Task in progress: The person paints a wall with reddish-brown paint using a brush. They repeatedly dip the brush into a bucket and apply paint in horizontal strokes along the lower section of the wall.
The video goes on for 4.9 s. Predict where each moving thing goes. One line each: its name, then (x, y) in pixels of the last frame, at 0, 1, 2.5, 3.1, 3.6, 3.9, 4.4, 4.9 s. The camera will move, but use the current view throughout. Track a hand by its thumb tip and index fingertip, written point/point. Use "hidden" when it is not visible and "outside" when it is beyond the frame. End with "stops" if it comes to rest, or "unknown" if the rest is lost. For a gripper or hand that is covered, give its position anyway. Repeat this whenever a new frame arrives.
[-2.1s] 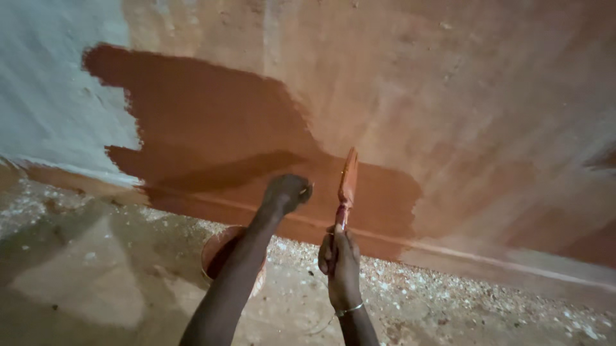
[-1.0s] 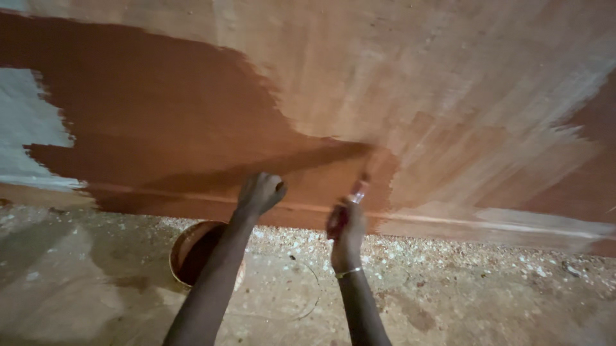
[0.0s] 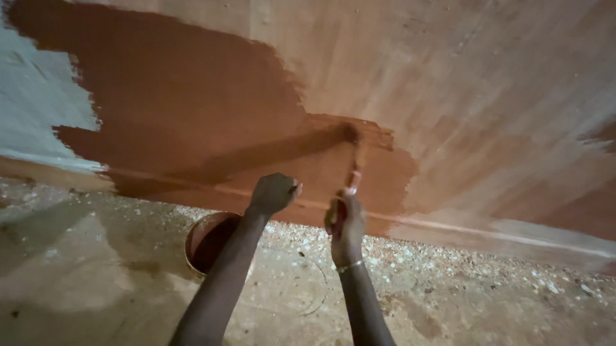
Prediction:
paintbrush with red handle: (353, 179) (324, 189) (411, 193) (400, 200) (302, 177) (346, 180) (364, 191) (339, 192)
left hand: (301, 188)/(294, 191) (315, 192)/(307, 193) (314, 190)/(303, 193) (301, 191)/(295, 192) (297, 191)/(291, 192) (293, 191)/(285, 193) (293, 190)/(284, 194) (305, 196)/(297, 198)
right hand: (343, 193)/(334, 200) (340, 206)/(330, 211) (398, 200)/(387, 198) (384, 206)/(373, 205) (308, 196)/(303, 202) (333, 191)/(324, 200) (355, 203)/(346, 214) (346, 210)/(344, 229)

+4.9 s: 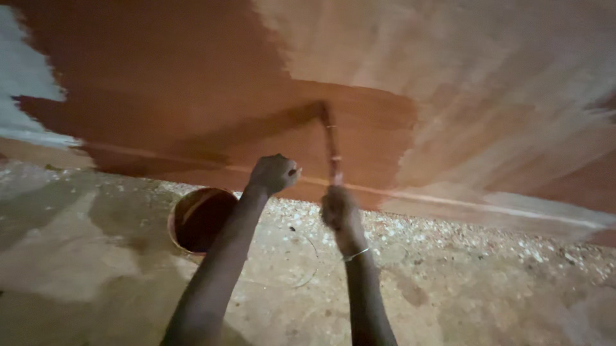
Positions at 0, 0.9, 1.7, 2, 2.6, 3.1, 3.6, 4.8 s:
paintbrush with red handle: (335, 165) (407, 185) (324, 166) (257, 151) (238, 148) (270, 145) (324, 150) (324, 171)
left hand: (300, 171)/(291, 173) (302, 176)/(295, 177) (269, 171)/(266, 172) (267, 170)/(263, 172) (272, 175)/(268, 171) (271, 173)/(267, 173) (296, 175)/(292, 176) (316, 178)/(309, 178)
right hand: (342, 184)/(340, 203) (393, 193)/(383, 207) (320, 176)/(314, 184) (271, 176)/(271, 189) (256, 172)/(257, 190) (269, 165)/(260, 180) (325, 173)/(315, 187) (341, 196)/(336, 210)

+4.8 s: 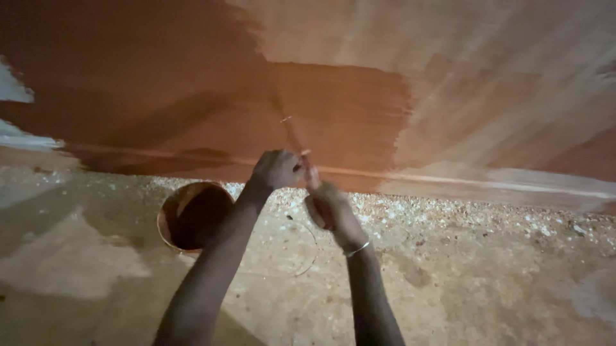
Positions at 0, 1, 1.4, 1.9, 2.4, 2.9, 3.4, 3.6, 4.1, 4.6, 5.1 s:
paintbrush with red handle: (306, 159) (420, 178) (346, 176) (298, 182) (363, 178) (333, 182) (245, 196) (285, 186) (322, 189) (415, 196) (376, 184)
left hand: (304, 167)/(296, 167) (301, 181)/(297, 180) (299, 186)/(291, 184) (296, 197)/(293, 188) (287, 201)/(284, 201) (297, 204)/(294, 204) (298, 198)/(296, 197) (285, 188)/(283, 190) (277, 192)/(276, 193) (273, 191)/(269, 191) (264, 187)/(260, 187)
right hand: (326, 183)/(321, 197) (404, 187)/(389, 190) (356, 196)/(341, 197) (325, 204)/(317, 210) (357, 197)/(346, 196) (335, 209)/(324, 206) (262, 212)/(260, 212) (297, 208)/(289, 212) (324, 212)/(318, 214) (401, 208)/(389, 206) (375, 201)/(366, 201)

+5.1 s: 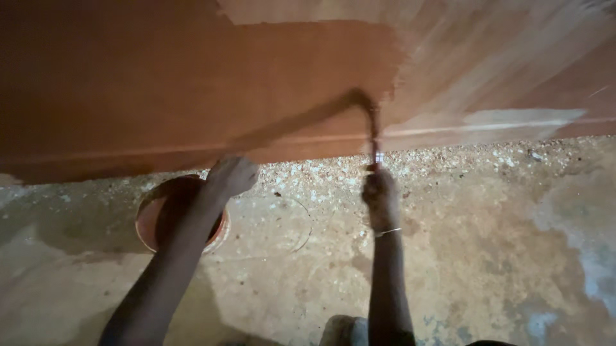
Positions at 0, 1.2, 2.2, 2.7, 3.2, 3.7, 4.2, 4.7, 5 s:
paintbrush with red handle: (376, 152) (280, 157) (294, 162) (305, 138) (422, 135) (261, 130) (307, 126) (433, 142) (297, 151)
left hand: (253, 173)/(249, 174) (263, 188)/(261, 185) (274, 180)/(270, 181) (275, 177)/(272, 178) (274, 182)/(269, 182) (283, 185)/(278, 184) (281, 165)/(277, 166) (272, 166)/(268, 170) (281, 170)/(277, 173)
right hand: (378, 169)/(368, 171) (290, 178)/(287, 185) (315, 176)/(313, 183) (305, 159)/(303, 175) (412, 147)/(400, 156) (289, 154)/(288, 167) (323, 153)/(315, 167) (421, 156)/(406, 161) (321, 172)/(318, 186)

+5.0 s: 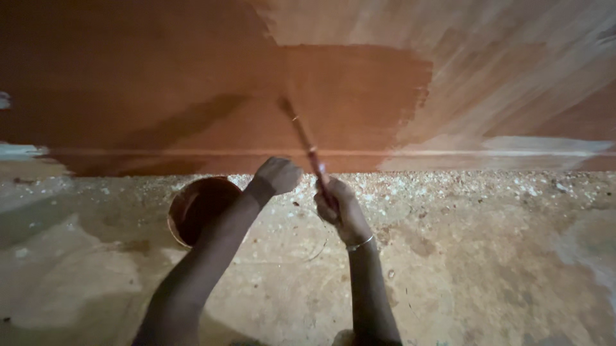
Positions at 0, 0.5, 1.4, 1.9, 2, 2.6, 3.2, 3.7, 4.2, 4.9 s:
paintbrush with red handle: (314, 156) (405, 161) (323, 171) (378, 167) (331, 162) (325, 169) (294, 160) (200, 148) (203, 140) (209, 147)
left hand: (296, 176)/(293, 178) (288, 185)/(284, 187) (280, 194)/(279, 194) (260, 177)/(259, 177) (251, 176)/(249, 175) (234, 166)/(241, 155) (253, 164)/(249, 163) (256, 173)/(248, 177) (254, 176)/(253, 179) (262, 180)/(258, 184)
right hand: (334, 176)/(330, 190) (396, 174)/(390, 185) (329, 191)/(320, 198) (367, 180)/(362, 193) (328, 173)/(324, 188) (317, 185)/(308, 195) (291, 173)/(283, 186) (225, 167)/(227, 186) (224, 166)/(224, 179) (222, 169)/(221, 184)

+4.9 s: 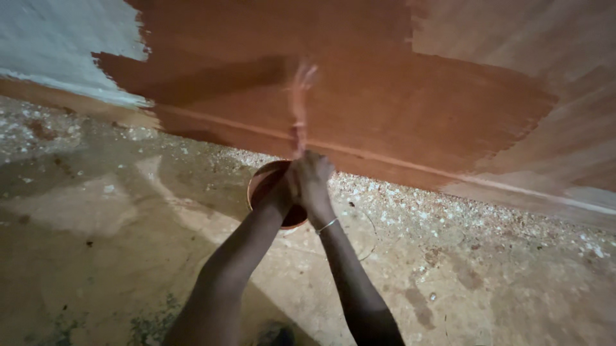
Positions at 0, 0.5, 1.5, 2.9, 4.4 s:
paintbrush with red handle: (298, 131) (389, 176) (349, 173) (415, 184) (363, 166)
left hand: (323, 173)/(318, 175) (329, 173)/(323, 176) (338, 179)/(334, 179) (348, 179)/(344, 179) (347, 183)/(345, 185)
right hand: (306, 155)/(300, 168) (382, 188)/(371, 197) (366, 196)/(365, 208) (431, 205)/(429, 218) (373, 192)/(369, 187)

